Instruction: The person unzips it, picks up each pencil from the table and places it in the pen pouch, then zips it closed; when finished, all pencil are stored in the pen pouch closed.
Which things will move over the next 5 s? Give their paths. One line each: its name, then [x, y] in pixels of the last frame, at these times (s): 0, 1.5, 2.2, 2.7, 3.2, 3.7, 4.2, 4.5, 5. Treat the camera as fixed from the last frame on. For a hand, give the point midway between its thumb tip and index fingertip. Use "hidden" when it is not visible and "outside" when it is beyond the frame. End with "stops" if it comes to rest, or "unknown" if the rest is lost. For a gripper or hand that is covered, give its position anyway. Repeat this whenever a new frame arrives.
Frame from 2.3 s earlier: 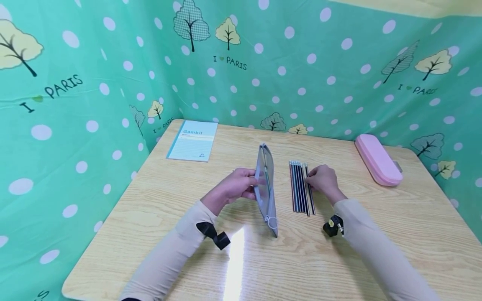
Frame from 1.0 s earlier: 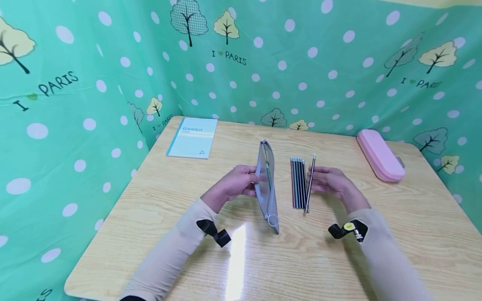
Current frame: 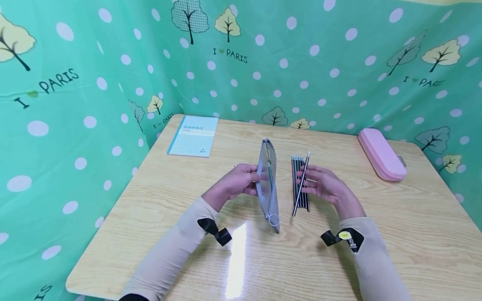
dark striped pencil: [301, 185] [289, 185] [273, 173] [271, 172] [270, 175] hidden hidden hidden hidden
right hand: [301, 172] [285, 167] [271, 155] [268, 156] [270, 158] [297, 156] [313, 168] [312, 172] [308, 172]

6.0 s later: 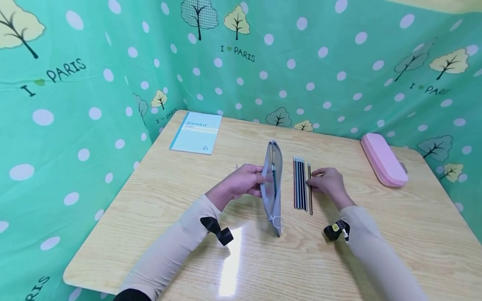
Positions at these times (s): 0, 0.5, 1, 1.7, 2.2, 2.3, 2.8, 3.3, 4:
yellow and black striped pencil: [310, 188] [312, 189] [312, 186] [307, 181] [307, 180] [308, 179] [307, 178] [304, 180] [290, 184]
right hand: [308, 180] [310, 178] [311, 176] [306, 171] [305, 169] [305, 169] [304, 167] [303, 167] [289, 169]

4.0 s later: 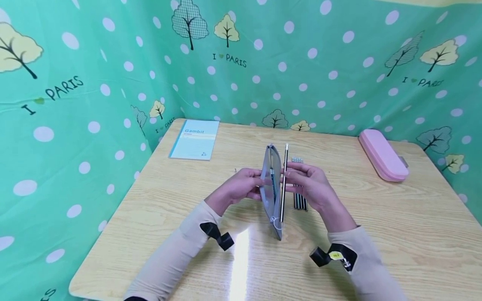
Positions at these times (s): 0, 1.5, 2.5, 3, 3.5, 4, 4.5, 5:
right hand: [283, 169] [280, 169] [311, 166] [310, 169] [307, 169] [303, 172] [303, 178] [303, 179]

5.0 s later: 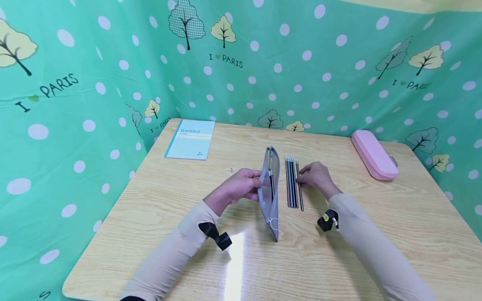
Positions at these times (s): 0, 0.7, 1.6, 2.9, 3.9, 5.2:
black pencil with pale stripes: [300, 186] [307, 182] [302, 177] [280, 180] [273, 174] [273, 179]
right hand: [297, 178] [304, 172] [299, 168] [277, 167] [272, 162] [271, 169]

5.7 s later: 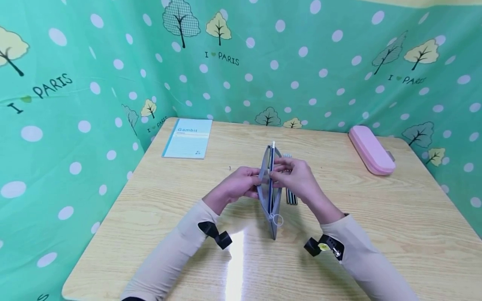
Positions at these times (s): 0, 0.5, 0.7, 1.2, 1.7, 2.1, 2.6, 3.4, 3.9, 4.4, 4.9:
dark grey striped pencil: hidden hidden hidden [294, 180] [294, 180] [294, 180] [294, 180] [296, 182] [299, 176] [304, 167] [302, 164]
right hand: [269, 168] [274, 167] [282, 163] [299, 163] [298, 168] [298, 169] [293, 174] [294, 177] [297, 170] [301, 159] [300, 156]

